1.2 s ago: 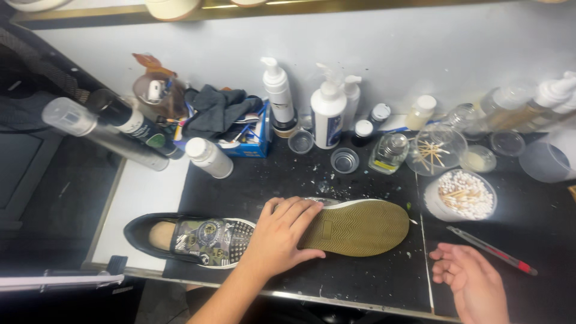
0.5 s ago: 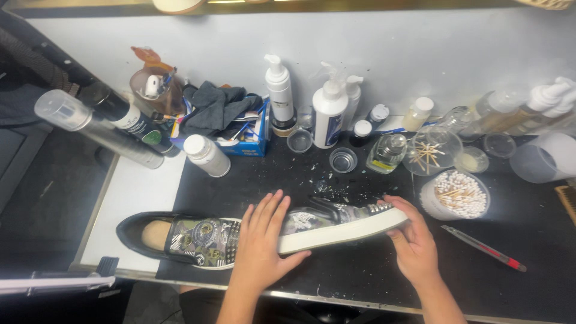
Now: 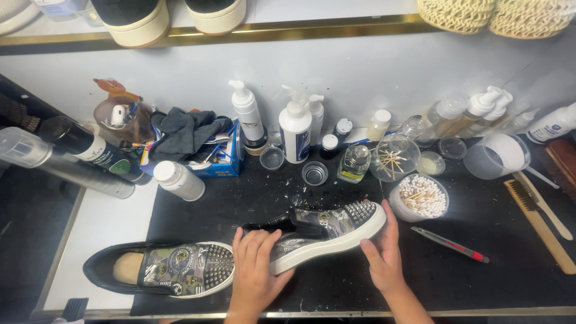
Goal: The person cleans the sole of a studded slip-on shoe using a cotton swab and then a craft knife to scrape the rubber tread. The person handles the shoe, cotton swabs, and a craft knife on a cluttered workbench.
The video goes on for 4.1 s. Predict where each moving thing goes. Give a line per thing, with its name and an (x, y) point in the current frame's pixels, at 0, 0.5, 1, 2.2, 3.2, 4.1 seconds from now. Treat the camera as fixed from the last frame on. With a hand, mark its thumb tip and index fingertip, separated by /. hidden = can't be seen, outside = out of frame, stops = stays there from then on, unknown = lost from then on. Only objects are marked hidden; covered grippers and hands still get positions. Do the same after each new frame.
studded camouflage slip-on shoe: (315, 235) (318, 242) (320, 240) (301, 234) stops
small bunch of cotton swabs: hidden hidden hidden hidden (436, 182) (414, 204)
left hand: (292, 269)/(277, 233) (299, 269)/(290, 252) (292, 267)/(295, 255) (283, 259)/(283, 247) stops
right hand: (362, 239)/(383, 202) (435, 203)/(439, 185) (422, 198)/(422, 183) (414, 198)/(413, 182) (445, 187)/(448, 181) (440, 214)/(448, 214)

